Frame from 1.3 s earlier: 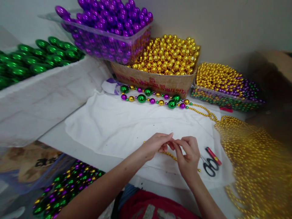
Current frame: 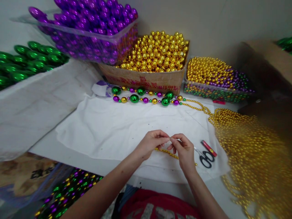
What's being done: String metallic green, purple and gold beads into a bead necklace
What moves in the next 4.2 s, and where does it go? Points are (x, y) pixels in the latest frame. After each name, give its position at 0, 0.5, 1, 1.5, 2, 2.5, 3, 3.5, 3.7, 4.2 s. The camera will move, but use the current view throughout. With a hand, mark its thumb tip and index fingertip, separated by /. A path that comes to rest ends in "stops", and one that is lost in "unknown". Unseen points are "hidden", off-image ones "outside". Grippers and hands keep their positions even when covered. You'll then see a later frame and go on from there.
thin white beading thread: (170, 139) (168, 139) (167, 144) (168, 145) (169, 146) (171, 148) (171, 146) (169, 142) (165, 150) (168, 139)
left hand: (170, 139)/(169, 139) (168, 145)/(167, 145) (167, 146)/(166, 148) (168, 147)/(167, 147) (168, 148)/(170, 150) (168, 149)/(170, 151) (171, 150)/(168, 152) (167, 146)/(166, 148) (163, 140)/(162, 143) (157, 144)/(156, 148)
right hand: (171, 139)/(172, 140) (171, 140)/(170, 140) (170, 145)/(167, 146) (171, 149)/(167, 147) (172, 148)/(169, 148) (172, 147)/(171, 149) (179, 142)/(180, 142) (176, 142)/(174, 142) (167, 154)/(165, 154) (182, 133)/(180, 137)

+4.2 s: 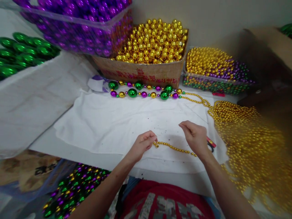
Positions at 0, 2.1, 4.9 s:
black-handled scissors: (210, 147) (210, 147) (270, 152)
thin white beading thread: (168, 132) (159, 142) (187, 152)
left hand: (157, 137)/(156, 141) (156, 141)/(154, 146) (184, 150)/(182, 152)
right hand: (182, 126)/(180, 129) (239, 168)/(233, 166) (253, 155)/(266, 143)

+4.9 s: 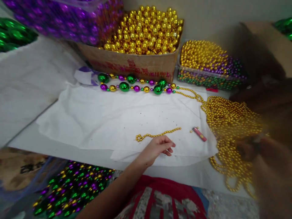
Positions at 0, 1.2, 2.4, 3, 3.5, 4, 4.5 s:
black-handled scissors: (253, 143) (180, 171) (181, 166) (194, 158) (196, 159) (196, 159) (203, 161)
thin white beading thread: (177, 146) (165, 152) (175, 162) (163, 138) (167, 138) (172, 138) (168, 146)
left hand: (175, 145)/(173, 146) (163, 153)/(164, 157) (175, 163)/(172, 168) (162, 140)/(160, 144) (165, 141)/(163, 145) (171, 140)/(170, 143) (167, 147)/(166, 151)
right hand: (239, 147)/(252, 136) (184, 186)/(176, 171) (181, 176)/(176, 163) (200, 166)/(195, 158) (206, 140)/(203, 142) (217, 171)/(215, 162) (204, 169)/(201, 154)

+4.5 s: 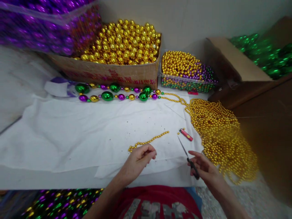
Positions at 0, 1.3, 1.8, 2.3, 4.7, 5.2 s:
thin white beading thread: (156, 153) (129, 142) (186, 37) hidden hidden hidden
left hand: (155, 153)/(154, 158) (119, 135)/(118, 139) unknown
right hand: (192, 168)/(188, 154) (135, 146)/(136, 152) (195, 63)/(197, 73) unknown

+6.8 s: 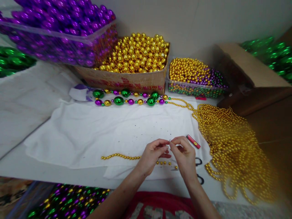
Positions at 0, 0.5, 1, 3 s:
thin white beading thread: (170, 143) (170, 144) (170, 145) (148, 159)
left hand: (169, 148)/(169, 144) (169, 148)/(169, 145) (169, 149)/(169, 146) (144, 160)/(149, 163)

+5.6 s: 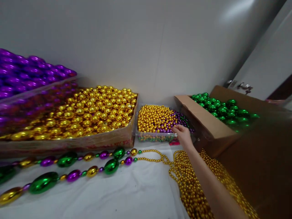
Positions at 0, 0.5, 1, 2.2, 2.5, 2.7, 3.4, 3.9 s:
handful of small gold beads: hidden hidden hidden (146, 161) (147, 168) (149, 162) (144, 170) (144, 173)
right hand: (172, 127)/(172, 131) (149, 117)/(151, 112) (146, 119)/(147, 116) (156, 132)/(153, 133) (163, 127)/(161, 127) (151, 144)/(150, 143) (169, 130)/(171, 129) (169, 128)/(172, 125)

